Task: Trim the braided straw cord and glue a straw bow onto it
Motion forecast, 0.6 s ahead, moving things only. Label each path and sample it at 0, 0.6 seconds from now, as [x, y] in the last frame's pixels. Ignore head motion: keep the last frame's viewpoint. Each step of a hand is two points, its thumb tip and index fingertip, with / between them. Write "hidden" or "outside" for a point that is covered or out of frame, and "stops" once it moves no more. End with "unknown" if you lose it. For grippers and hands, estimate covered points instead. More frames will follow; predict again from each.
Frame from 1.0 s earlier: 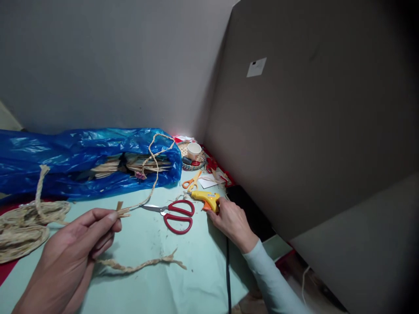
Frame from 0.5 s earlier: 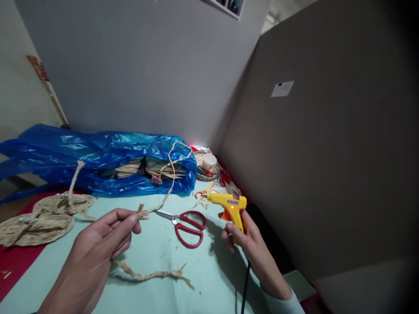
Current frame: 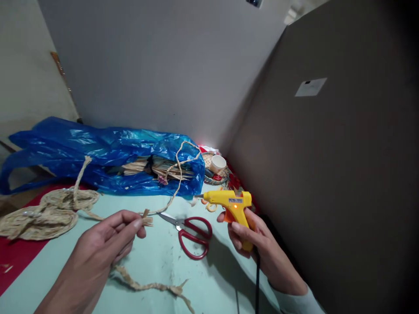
yellow hot glue gun: [236, 207] [214, 207]
short braided straw cord: [129, 273] [137, 265]
right hand: [231, 219]/[227, 220] [210, 223]/[202, 224]

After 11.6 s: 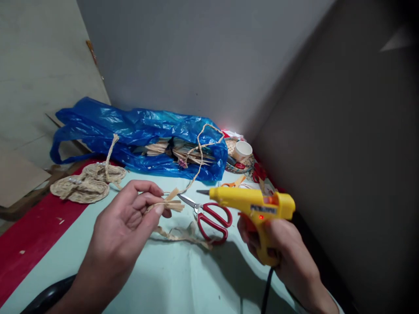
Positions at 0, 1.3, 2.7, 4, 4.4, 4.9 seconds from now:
yellow hot glue gun: [259, 213] [263, 226] stops
short braided straw cord: [161, 232] [173, 252] [177, 278] [183, 257] [182, 255] [187, 263]
left hand: [169, 202]/[161, 195] [182, 222]/[180, 228] [192, 227]/[186, 232] [191, 231]/[191, 231] [189, 223]/[185, 230] [192, 222]/[191, 234]
right hand: [262, 217]/[238, 228] [202, 227]/[198, 232] [192, 259]/[183, 260] [200, 236]/[196, 240] [220, 214]/[203, 213] [204, 233]/[200, 244]

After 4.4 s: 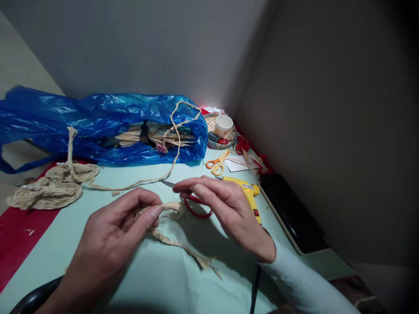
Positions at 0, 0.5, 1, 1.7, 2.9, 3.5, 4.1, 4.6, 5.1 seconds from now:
short braided straw cord: [158, 235] [162, 242] [160, 245] [151, 241] [157, 221] [175, 213] [163, 243] [166, 225] [174, 236]
left hand: [163, 205]/[161, 212] [165, 203]/[168, 214] [169, 207]/[167, 216] [170, 218]/[176, 213] [171, 204]/[172, 213] [185, 213]/[186, 228] [174, 211]/[182, 236] [181, 217]/[182, 241] [183, 214]/[184, 242]
right hand: [191, 189]/[175, 191] [178, 210]/[177, 222] [179, 213]/[178, 219] [187, 207]/[184, 217] [218, 160]/[202, 164] [192, 178]/[186, 193] [184, 204]/[177, 188] [181, 201]/[170, 193] [201, 224]/[178, 209]

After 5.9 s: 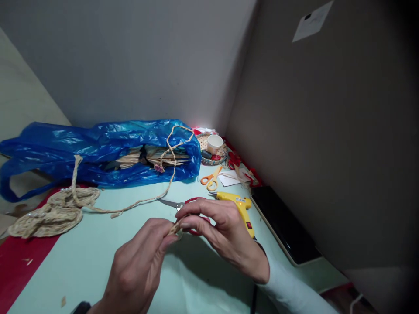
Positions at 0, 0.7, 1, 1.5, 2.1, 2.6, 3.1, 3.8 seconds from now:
short braided straw cord: [173, 230] [171, 230] [165, 235] [173, 227] [168, 230] [168, 232] [169, 223] [177, 216]
left hand: [169, 238]/[184, 236] [160, 226]/[173, 219] [174, 238]/[173, 227] [163, 232]/[173, 225] [161, 231]/[169, 231] [159, 236]/[171, 237] [171, 224]/[175, 219] [171, 222]/[174, 233]
right hand: [180, 220]/[174, 223] [179, 213]/[181, 220] [180, 210]/[182, 218] [176, 223]/[178, 227] [175, 229]/[174, 228] [174, 230]/[172, 233] [179, 216]/[176, 209] [189, 202]/[181, 200]

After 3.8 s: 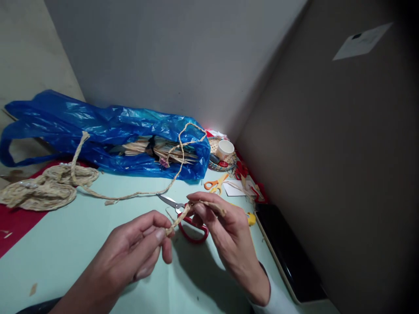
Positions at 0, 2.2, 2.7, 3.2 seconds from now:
short braided straw cord: [179, 219] [167, 213] [165, 187] hidden
left hand: [172, 225]/[172, 238] [192, 217]/[194, 213] [165, 188]/[171, 189] unknown

